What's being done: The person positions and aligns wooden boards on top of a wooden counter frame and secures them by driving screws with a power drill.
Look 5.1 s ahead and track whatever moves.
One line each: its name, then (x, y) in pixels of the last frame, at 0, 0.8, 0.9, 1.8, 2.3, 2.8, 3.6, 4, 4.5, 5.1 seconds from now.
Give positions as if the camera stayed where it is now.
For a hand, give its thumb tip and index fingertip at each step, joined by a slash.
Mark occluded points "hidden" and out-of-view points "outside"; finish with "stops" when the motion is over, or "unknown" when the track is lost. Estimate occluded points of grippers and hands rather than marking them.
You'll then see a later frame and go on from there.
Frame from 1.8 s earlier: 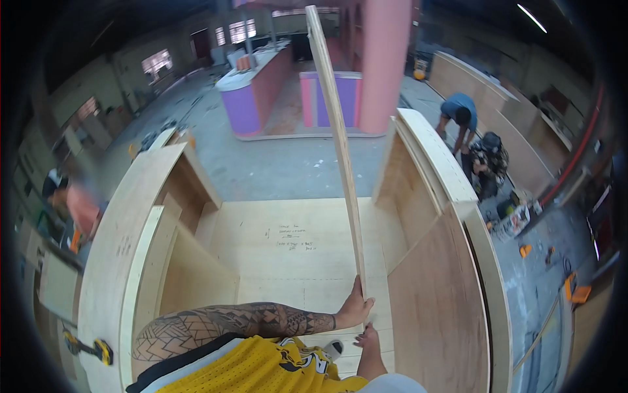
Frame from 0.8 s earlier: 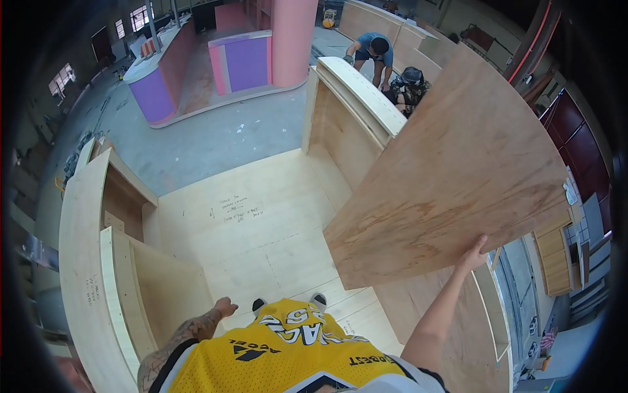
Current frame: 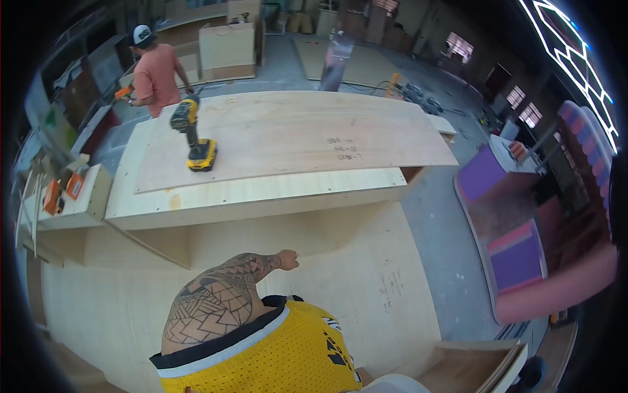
yellow and black cordless drill: (192, 134) (192, 134) (192, 134) (192, 134) (211, 126) (91, 148) (65, 168) stops
pale plywood board with handwriting: (294, 136) (294, 136) (294, 136) (294, 136) (294, 136) (294, 136) (294, 136) (294, 136) (294, 136) (291, 153)
left hand: (297, 265)/(292, 262) (141, 261)/(134, 255) (107, 248)/(100, 246) (178, 181)/(167, 153) (222, 138)/(208, 120) (107, 142)/(106, 139) (71, 158)/(73, 163) (77, 160)/(78, 161) unknown

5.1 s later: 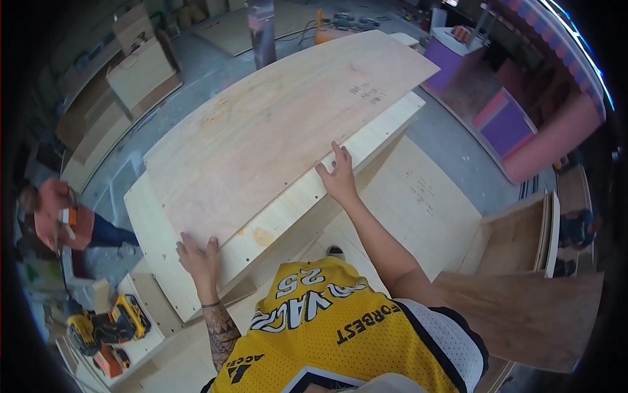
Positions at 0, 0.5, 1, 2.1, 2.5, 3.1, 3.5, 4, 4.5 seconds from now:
pale plywood board with handwriting: (289, 128) (291, 133) (289, 136) (290, 150) (299, 148) (288, 156) (278, 155) (280, 146) (278, 145)
left hand: (210, 242)/(182, 235) (209, 250)/(196, 250) (250, 276)/(225, 252) (262, 291)/(235, 261) (222, 276)/(193, 254) (213, 269)/(196, 262) (190, 266)/(177, 262) (177, 258)/(166, 257) (167, 248)/(159, 243)
right hand: (315, 166)/(334, 143) (332, 144)/(353, 136) (337, 160)/(354, 143) (342, 166)/(338, 169) (342, 171)/(336, 174) (316, 201)/(314, 212) (291, 217)/(292, 230) (279, 214)/(281, 227) (269, 207)/(272, 225)

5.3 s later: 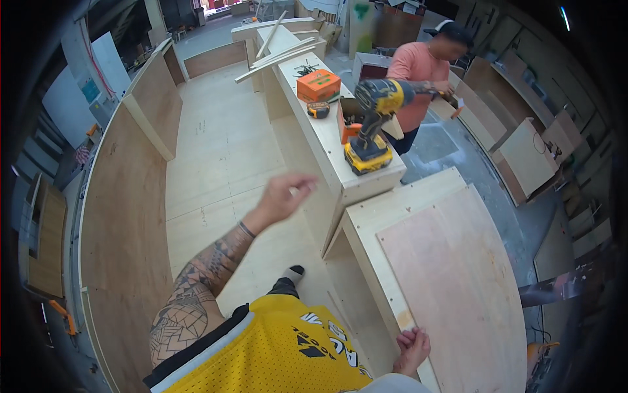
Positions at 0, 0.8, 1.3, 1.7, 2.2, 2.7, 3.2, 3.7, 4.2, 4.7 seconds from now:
pale plywood board with handwriting: (461, 290) (474, 306) (466, 322) (459, 319) (467, 340) (467, 340) (467, 340) (462, 313) (465, 317) (466, 340)
long thin wooden strip: (272, 34) (253, 26) (270, 9) (288, 2) (475, 340) (429, 368) (400, 343) (393, 328) (398, 334) (398, 334)
left hand: (309, 185)/(313, 178) (265, 65)/(263, 68) (255, 34)/(258, 33) (274, 50)/(288, 50) (356, 272)/(358, 267) (380, 271)/(387, 268) (369, 253)/(377, 247) (386, 241)/(375, 225) (399, 231)/(379, 230) (391, 196)/(385, 201)
right hand: (425, 330)/(415, 329) (427, 346)/(425, 354) (419, 340)/(415, 347) (413, 319)/(415, 326) outside (435, 383)/(427, 383) (426, 376)/(424, 384) (414, 359)/(427, 357) (415, 363)/(433, 368) (446, 389)/(438, 392)

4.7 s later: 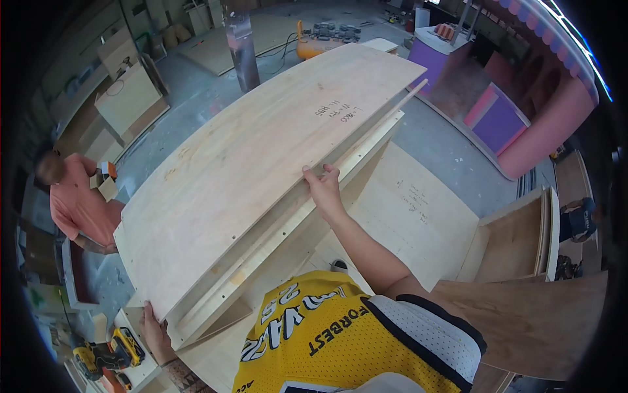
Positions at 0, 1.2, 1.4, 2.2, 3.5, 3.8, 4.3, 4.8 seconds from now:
pale plywood board with handwriting: (255, 162) (260, 161) (258, 165) (239, 184) (202, 202) (200, 192) stops
left hand: (145, 303)/(154, 302) (154, 305)/(164, 318) (155, 300)/(165, 313) (166, 312)/(172, 316) (187, 311)/(180, 310) (192, 314)/(185, 312) stops
right hand: (307, 166)/(317, 168) (308, 170)/(312, 177) (311, 167)/(315, 175) (306, 170)/(319, 174) (189, 305)/(175, 302) (194, 310)/(179, 305) stops

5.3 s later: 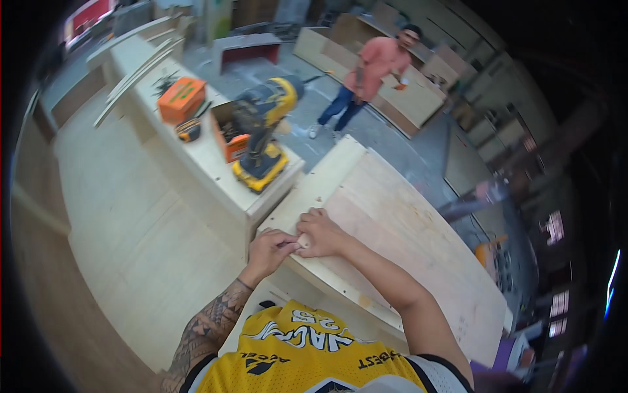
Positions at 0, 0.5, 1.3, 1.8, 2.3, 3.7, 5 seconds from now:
pale plywood board with handwriting: (412, 241) (415, 250) (411, 253) (412, 255) (410, 257) (401, 255) (408, 267)
left hand: (298, 249)/(297, 243) (296, 247)/(296, 242) (293, 245)/(297, 238) (297, 245)/(295, 239) (294, 237)/(290, 242) (298, 249)/(300, 238) (239, 109)/(247, 99)
right hand: (301, 253)/(303, 237) (301, 254)/(304, 239) (298, 249)/(305, 237) (303, 230)/(308, 223) (309, 221)/(312, 219) (331, 258)/(337, 238) (335, 232)/(337, 236)

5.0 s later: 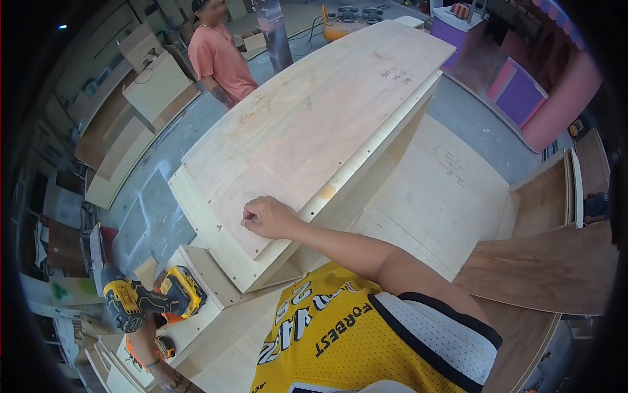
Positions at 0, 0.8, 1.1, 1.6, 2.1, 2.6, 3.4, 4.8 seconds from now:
yellow and black cordless drill: (147, 299) (147, 299) (147, 299) (147, 299) (147, 299) (144, 303) (191, 308) (182, 268)
small black screw: hidden (243, 226) (246, 223) (252, 217) (252, 215) (256, 248) stops
left hand: (148, 310)/(139, 301) (238, 229)/(237, 225) (234, 227)/(232, 220) (251, 219)/(247, 221) (186, 335)/(162, 345) (147, 290)/(133, 279) (212, 304)/(199, 292) (212, 269)/(204, 262)
right hand: (248, 223)/(253, 219) (251, 230)/(246, 229) (256, 214)/(251, 211) (266, 217)/(260, 214) (255, 219)/(256, 215) (260, 244)/(256, 245) stops

